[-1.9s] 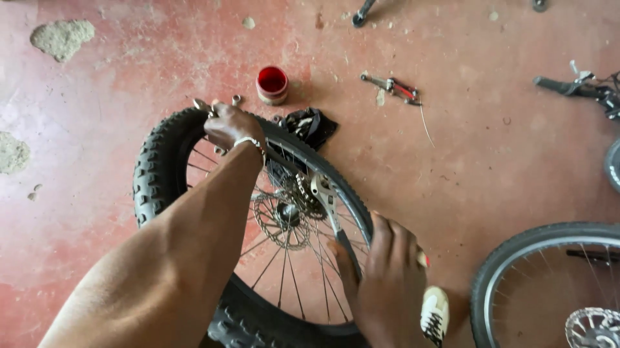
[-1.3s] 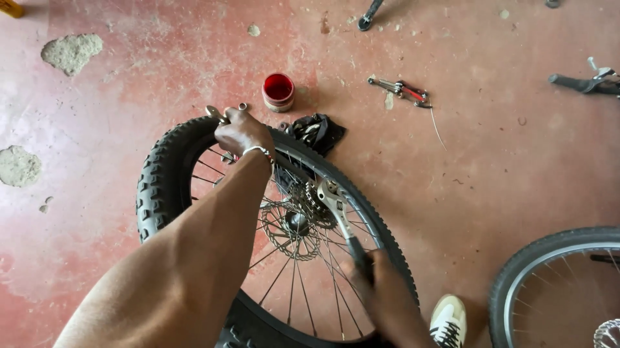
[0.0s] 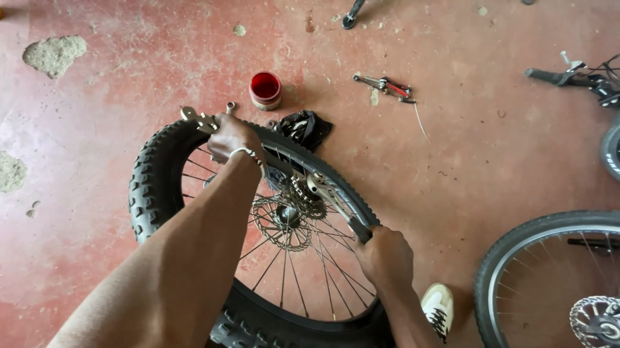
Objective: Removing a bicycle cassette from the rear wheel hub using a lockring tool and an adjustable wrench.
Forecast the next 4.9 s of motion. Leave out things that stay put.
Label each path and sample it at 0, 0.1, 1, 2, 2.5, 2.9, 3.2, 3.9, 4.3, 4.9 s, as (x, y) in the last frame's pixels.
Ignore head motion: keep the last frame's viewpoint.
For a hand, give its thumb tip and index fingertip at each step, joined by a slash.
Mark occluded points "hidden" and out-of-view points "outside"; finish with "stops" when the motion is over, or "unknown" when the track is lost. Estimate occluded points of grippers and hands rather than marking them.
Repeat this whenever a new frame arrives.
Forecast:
bicycle rear wheel with knobby tire and cassette: (279, 224) (280, 225) (283, 222) (284, 221) (285, 213) (280, 218) stops
chain whip with flat metal handle: (250, 150) (250, 151) (255, 145) (253, 146) (260, 138) (261, 143) (262, 141) (263, 143) (266, 141) (261, 145)
left hand: (217, 116)/(240, 127) (212, 114)/(239, 123) (238, 115)/(234, 120) (235, 116)/(239, 115) (247, 107)/(249, 111) (245, 116)/(241, 121) (243, 116)/(235, 120) (246, 115)/(244, 120) (242, 109)/(228, 125) (238, 115)/(251, 123)
right hand: (358, 238)/(369, 242) (356, 237)/(365, 241) (361, 244)/(376, 248) (364, 241)/(371, 248) (364, 244)/(365, 240) (354, 231)/(345, 182) (344, 217)/(331, 179) (373, 230)/(380, 229) (363, 236)/(382, 247) (366, 236)/(380, 242)

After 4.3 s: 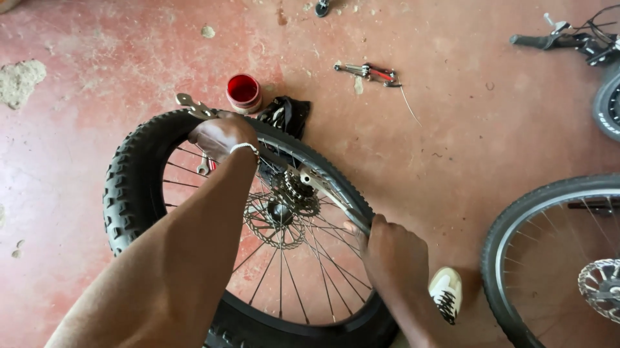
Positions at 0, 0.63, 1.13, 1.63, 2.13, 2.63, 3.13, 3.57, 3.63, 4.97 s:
bicycle rear wheel with knobby tire and cassette: (271, 220) (272, 225) (275, 223) (277, 224) (276, 225) (275, 222) (278, 236) (271, 228) (274, 225) (279, 226)
adjustable wrench with black grip: (342, 206) (341, 206) (344, 203) (348, 201) (348, 204) (350, 209) (351, 221) (346, 212) (348, 210) (346, 204)
chain whip with flat metal handle: (248, 142) (244, 147) (241, 148) (244, 150) (248, 150) (251, 143) (254, 156) (251, 152) (254, 147) (245, 152)
small metal lockring tool: (305, 178) (304, 179) (305, 177) (308, 178) (312, 181) (315, 182) (317, 195) (313, 188) (315, 186) (310, 178)
left hand: (217, 112)/(205, 131) (214, 119)/(230, 125) (210, 118)/(222, 123) (209, 135)/(229, 132) (219, 131)/(232, 127) (227, 119)/(232, 121) (223, 120)/(234, 125) (221, 117)/(235, 123) (221, 112)/(234, 122) (212, 131)/(221, 135)
right hand: (360, 230)/(381, 239) (363, 230)/(378, 233) (363, 226)/(380, 230) (365, 226)/(382, 233) (372, 235)/(385, 236) (367, 242)/(378, 245) (366, 241)/(381, 247) (362, 236)/(375, 245) (362, 237)/(374, 246) (364, 232)/(378, 240)

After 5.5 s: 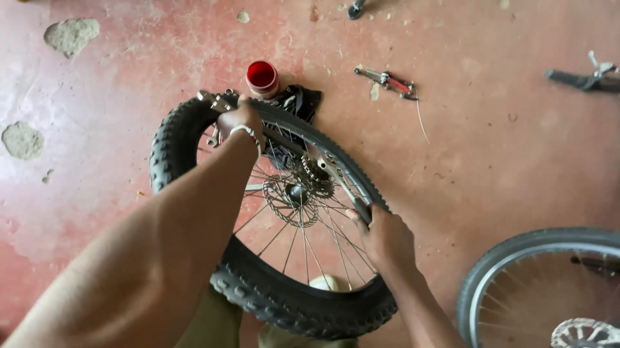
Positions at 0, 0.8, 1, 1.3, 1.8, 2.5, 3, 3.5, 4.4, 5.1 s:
bicycle rear wheel with knobby tire and cassette: (289, 203) (290, 196) (289, 202) (285, 199) (282, 203) (280, 198) (278, 217) (280, 199) (274, 204) (269, 204)
adjustable wrench with black grip: (350, 192) (351, 189) (349, 191) (347, 186) (341, 180) (332, 179) (332, 202) (330, 171) (327, 170) (322, 173)
chain whip with flat metal handle: (264, 130) (244, 133) (249, 135) (241, 131) (234, 146) (222, 158) (227, 164) (227, 148) (218, 147) (213, 144)
small metal lockring tool: (322, 163) (322, 167) (322, 171) (317, 164) (308, 164) (296, 163) (297, 184) (295, 152) (288, 154) (284, 155)
left hand: (245, 92)/(234, 114) (225, 103)/(227, 102) (211, 123)/(210, 128) (220, 136)/(215, 118) (208, 140)/(199, 147) (206, 148)/(201, 155) (213, 143)/(207, 148) (210, 148)/(204, 150) (205, 149)/(202, 153) (199, 136)/(187, 148)
right hand: (351, 215)/(368, 220) (356, 212)/(359, 183) (358, 212)/(358, 184) (352, 206)/(357, 189) (360, 191)/(373, 202) (360, 191)/(367, 194) (356, 208)/(367, 216) (357, 185)/(364, 198) (349, 196)/(369, 197) (334, 192)/(356, 196)

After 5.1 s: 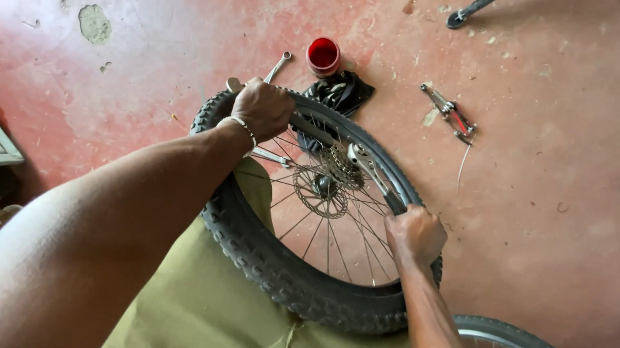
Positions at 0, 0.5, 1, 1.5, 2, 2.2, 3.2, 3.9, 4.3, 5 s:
adjustable wrench with black grip: (382, 187) (386, 186) (377, 201) (372, 201) (374, 200) (369, 198) (367, 195) (373, 202) (376, 200) (380, 194)
chain whip with flat metal handle: (293, 119) (298, 118) (293, 130) (304, 128) (314, 124) (315, 124) (317, 122) (319, 123) (318, 124) (281, 164)
small metal lockring tool: (353, 154) (359, 154) (354, 166) (353, 168) (357, 167) (352, 169) (352, 167) (356, 172) (358, 172) (368, 173)
left hand: (283, 107)/(268, 115) (285, 108)/(278, 111) (281, 110)/(276, 117) (290, 118)/(285, 121) (296, 113)/(297, 109) (302, 114)/(301, 111) (306, 111)/(301, 115) (307, 111)/(302, 116) (306, 113)/(302, 116) (275, 175)/(260, 170)
right hand: (386, 210)/(404, 223) (398, 219)/(407, 228) (388, 225)/(396, 235) (370, 208)/(370, 161) (373, 211)/(370, 165) (374, 209)/(366, 170) (369, 207)/(368, 165) (369, 206)/(381, 170) (366, 196)/(384, 164) (366, 184)/(386, 171)

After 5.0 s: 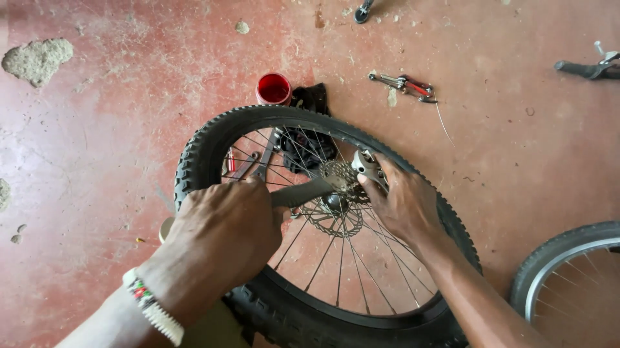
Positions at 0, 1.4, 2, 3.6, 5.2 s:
adjustable wrench with black grip: (382, 181) (463, 164) (462, 174) (497, 338) (477, 316)
chain whip with flat metal handle: (276, 199) (294, 141) (337, 102) (357, 70) (357, 70)
small metal lockring tool: (359, 166) (334, 158) hidden hidden hidden
left hand: (278, 214)/(254, 220) (289, 158)/(281, 152) (340, 171)/(333, 160) unknown
right hand: (364, 178)/(372, 157) (484, 145)/(484, 143) (502, 171)/(502, 171) outside outside

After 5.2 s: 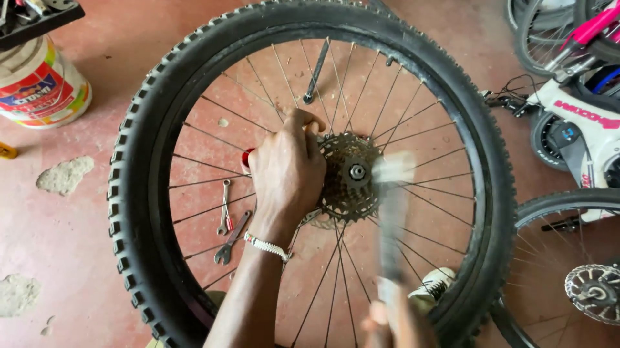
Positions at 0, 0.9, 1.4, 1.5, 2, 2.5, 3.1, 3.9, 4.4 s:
bicycle rear wheel with knobby tire and cassette: (320, 184) (317, 197) (299, 203) (304, 200) (314, 207) (320, 204) (316, 210) (323, 214) (322, 216)
adjustable wrench with black grip: (390, 256) (373, 248) (396, 256) (388, 259) (389, 265) (434, 257) (432, 248) (419, 267) (501, 262)
left hand: (308, 137)/(313, 131) (312, 144)/(316, 143) (314, 152)/(316, 151) (318, 140)/(313, 150) (314, 137)/(309, 159) (316, 142)/(316, 147) (317, 146)/(317, 150) (320, 143)/(312, 158) (316, 128)/(307, 157)
right hand: (413, 308)/(395, 295) (384, 311)/(387, 277) (392, 313)/(396, 278) (387, 318)/(399, 278) (395, 325)/(403, 294) (420, 331)/(417, 281) (403, 312)/(396, 303) (418, 334)/(431, 281) (443, 313)/(441, 296)

